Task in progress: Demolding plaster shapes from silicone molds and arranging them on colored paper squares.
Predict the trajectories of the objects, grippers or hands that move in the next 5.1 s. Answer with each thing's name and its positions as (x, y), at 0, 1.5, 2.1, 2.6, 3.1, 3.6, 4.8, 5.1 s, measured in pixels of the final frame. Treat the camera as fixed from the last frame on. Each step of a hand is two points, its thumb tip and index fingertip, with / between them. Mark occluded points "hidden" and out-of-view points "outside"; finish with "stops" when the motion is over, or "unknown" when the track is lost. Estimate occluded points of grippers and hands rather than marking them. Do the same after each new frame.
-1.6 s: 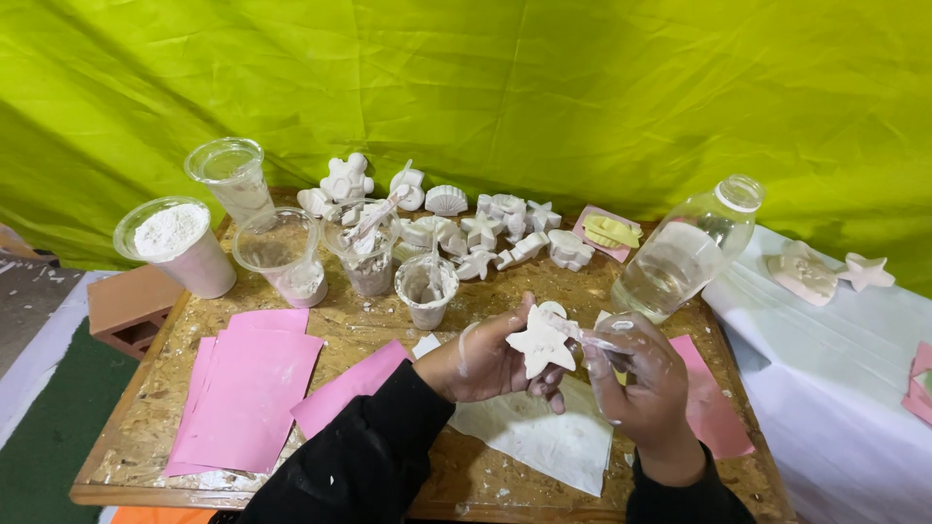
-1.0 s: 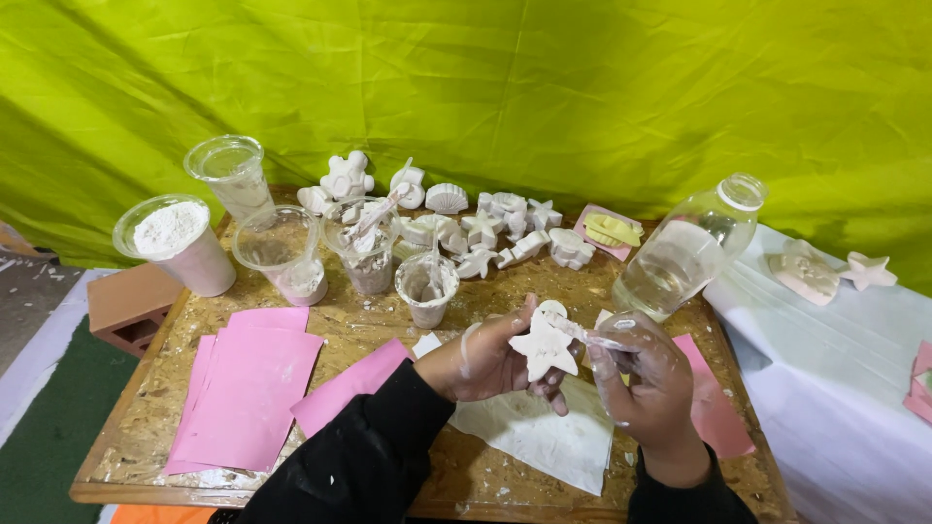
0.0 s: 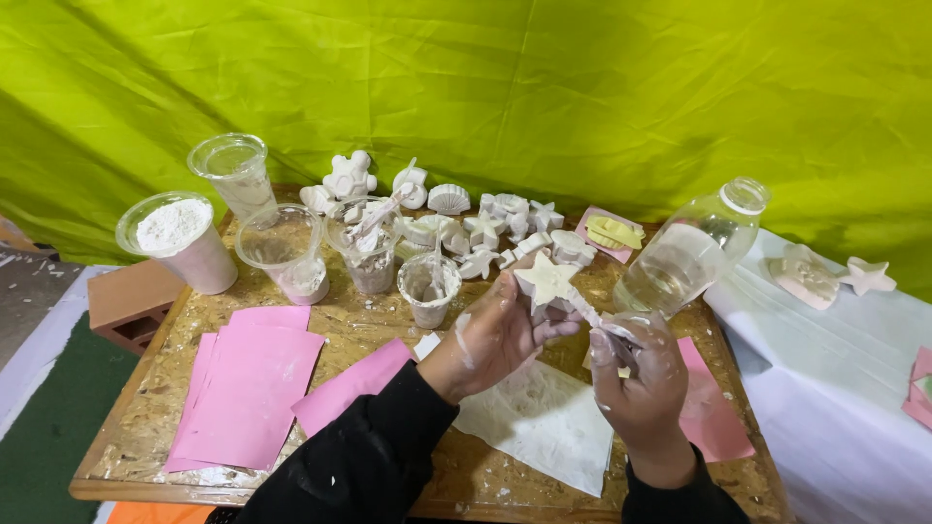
white plaster star: (548, 281) (571, 311) (559, 303) (568, 311) (566, 311) (568, 313) (542, 312) (549, 306)
plaster-coated wooden stick: (591, 314) (607, 335) (617, 341) (602, 346) (604, 348) (601, 346) (592, 326) (569, 359)
left hand: (511, 276)/(557, 251) (539, 318)/(560, 283) (519, 290)/(559, 269) (535, 312)/(563, 279) (536, 308)/(562, 278) (539, 318)/(566, 281) (502, 275)/(569, 293) (512, 283)/(559, 281)
right hand: (597, 338)/(602, 330) (597, 342)/(603, 331) (633, 366)/(610, 326) (596, 349)/(597, 326) (581, 349)/(594, 333) (607, 359)/(609, 335) (576, 356)/(599, 314) (565, 350)/(553, 332)

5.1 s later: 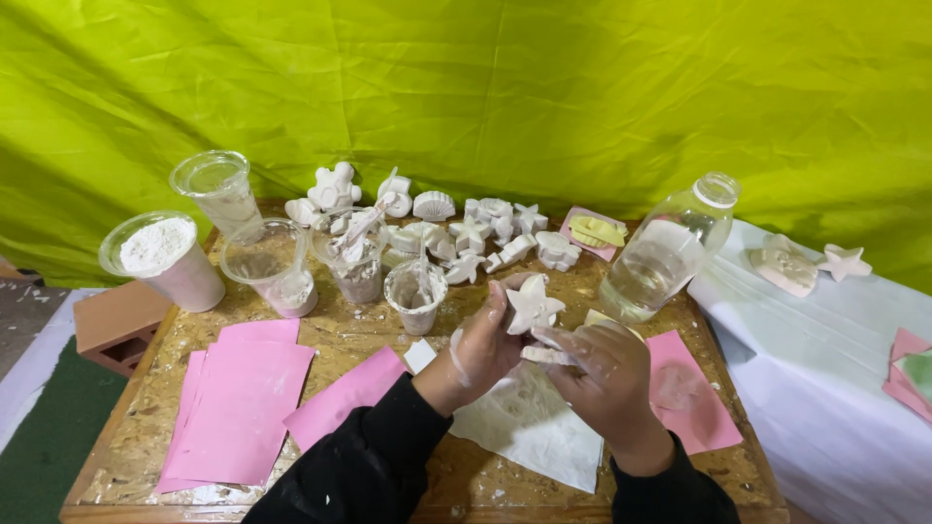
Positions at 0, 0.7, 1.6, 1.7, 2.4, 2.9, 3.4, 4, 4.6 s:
white plaster star: (533, 306) (539, 315) (539, 315) (539, 314) (533, 317) (522, 313) (515, 311) (519, 318) (529, 342)
plaster-coated wooden stick: (553, 357) (547, 365) (554, 361) (551, 369) (622, 313) (598, 315) (660, 292) (644, 301) (567, 346)
left hand: (495, 284)/(542, 281) (508, 292)/(551, 289) (508, 296)/(543, 288) (509, 298)/(543, 290) (500, 292)/(539, 288) (479, 282)/(535, 283) (475, 283)/(532, 282) (483, 283)/(544, 290) (506, 295)/(566, 321)
right hand: (550, 348)/(537, 331) (550, 352)/(543, 343) (545, 364)/(541, 335) (545, 360)/(541, 338) (597, 335)/(604, 303) (609, 334)/(615, 320) (674, 304)/(656, 312) (662, 310)/(651, 310) (573, 362)/(566, 348)

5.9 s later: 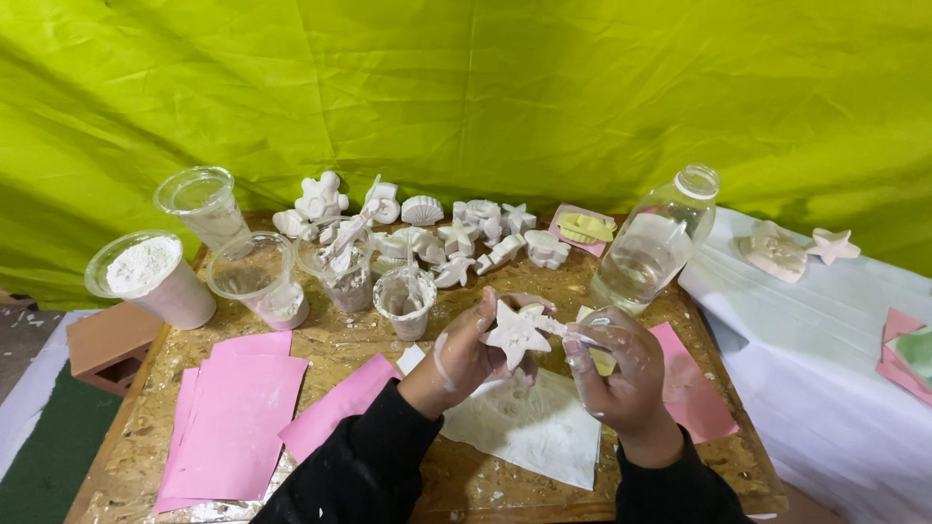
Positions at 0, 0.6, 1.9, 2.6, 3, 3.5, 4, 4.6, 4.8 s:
white plaster star: (517, 332) (517, 304) (527, 308) stops
plaster-coated wooden stick: (562, 330) (569, 313) (575, 310) (557, 322) (552, 314) (579, 296) (577, 307) (562, 331) (557, 341)
left hand: (491, 290)/(551, 312) (483, 289)/(520, 278) (486, 312)/(538, 279) (496, 302)/(529, 273) (498, 306)/(524, 270) (500, 313)/(537, 278) (503, 328)/(522, 281) (525, 338)/(524, 286) (521, 342)/(523, 287)
right hand: (577, 348)/(582, 333) (589, 337)/(593, 321) (584, 329)/(582, 313) (574, 338)/(570, 317) (572, 335)/(575, 317) (594, 321)/(600, 303) (592, 330)/(599, 314) (582, 348)/(582, 330) (576, 352)/(576, 343)

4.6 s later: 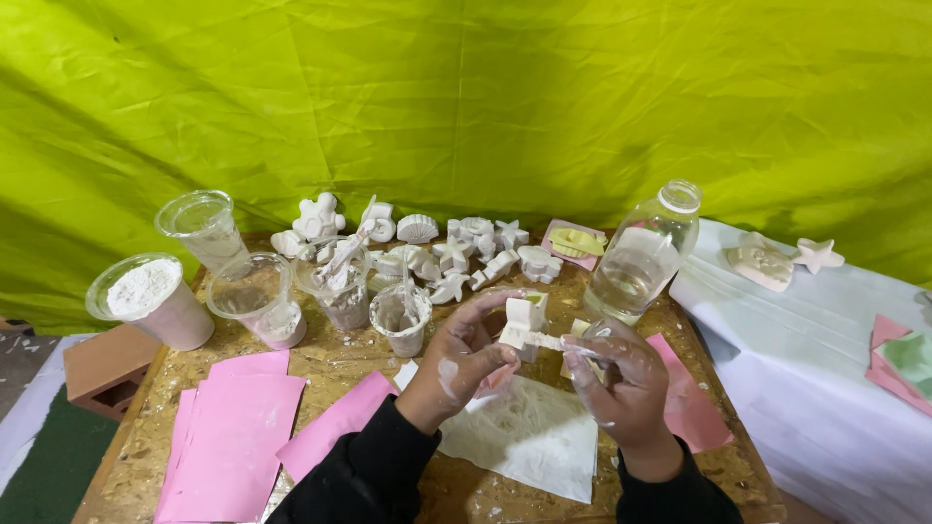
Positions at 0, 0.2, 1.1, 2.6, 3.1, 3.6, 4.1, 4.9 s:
plaster-coated wooden stick: (553, 342) (549, 352) (552, 340) (558, 338) (553, 331) (559, 325) (557, 354) (575, 392)
left hand: (517, 350)/(515, 299) (513, 353)/(514, 300) (497, 339)/(507, 295) (485, 322)/(531, 289) (489, 322)/(528, 285) (496, 332)/(502, 290) (530, 363)/(499, 312) (540, 373)/(522, 319)

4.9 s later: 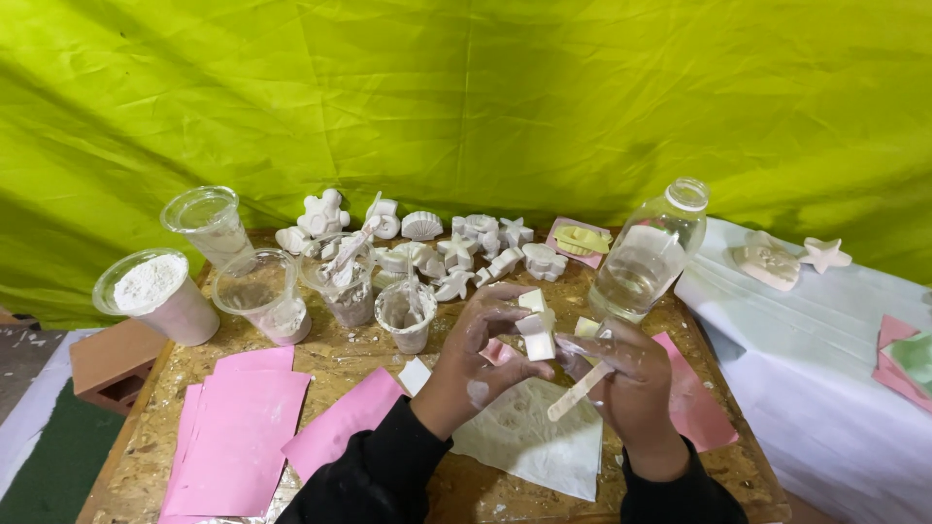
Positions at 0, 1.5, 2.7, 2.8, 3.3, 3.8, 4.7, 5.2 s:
white plaster star: (536, 325) (530, 318) (519, 307) (518, 307) (520, 317) (520, 350) (514, 355) (518, 359)
plaster-coated wooden stick: (580, 390) (620, 366) (567, 322) (551, 335) (529, 327) (556, 343) (524, 343) (529, 343)
left hand: (545, 371)/(527, 317) (537, 362)/(507, 310) (497, 325)/(496, 279) (491, 322)/(499, 272) (491, 321)/(524, 277) (501, 325)/(534, 317) (501, 320)/(523, 342) (510, 320)/(541, 340)
right hand: (571, 353)/(575, 335) (579, 338)/(580, 322) (585, 346)/(576, 321) (574, 356)/(559, 331) (570, 351)/(559, 327) (579, 370)/(568, 321) (547, 357)/(535, 341) (559, 356)/(548, 335)

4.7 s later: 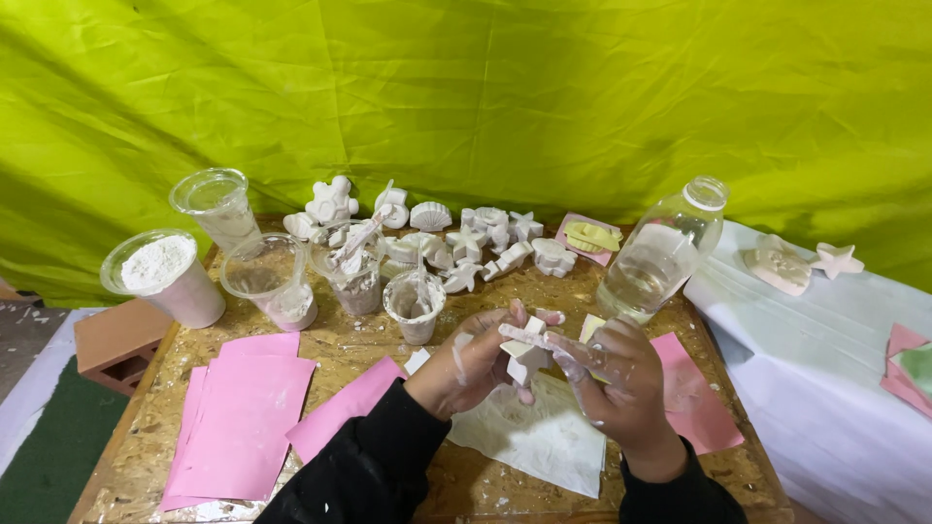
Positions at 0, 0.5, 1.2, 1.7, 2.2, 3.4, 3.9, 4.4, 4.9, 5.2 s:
white plaster star: (527, 351) (529, 355) (533, 358) (527, 351) (524, 334) (520, 320) (518, 314) (529, 317) stops
plaster-coated wooden stick: (537, 339) (543, 339) (554, 334) (536, 348) (525, 356) (544, 337) (544, 341) (550, 321) (539, 346) (539, 362)
left hand: (515, 316)/(536, 338) (524, 316)/(554, 337) (529, 330)/(520, 353) (513, 309)/(563, 320) (510, 303)/(551, 304) (488, 287)/(532, 287) (483, 285)/(523, 284) (512, 299)/(524, 297) (534, 317)/(543, 299) (546, 321)/(548, 300)
right hand: (560, 354)/(550, 338) (572, 354)/(563, 332) (583, 354)/(578, 331) (559, 362)/(552, 344) (550, 366)/(536, 347) (557, 350)/(547, 333) (559, 349)/(541, 332) (541, 347)/(558, 322) (553, 348)/(559, 336) (558, 351)/(556, 345)

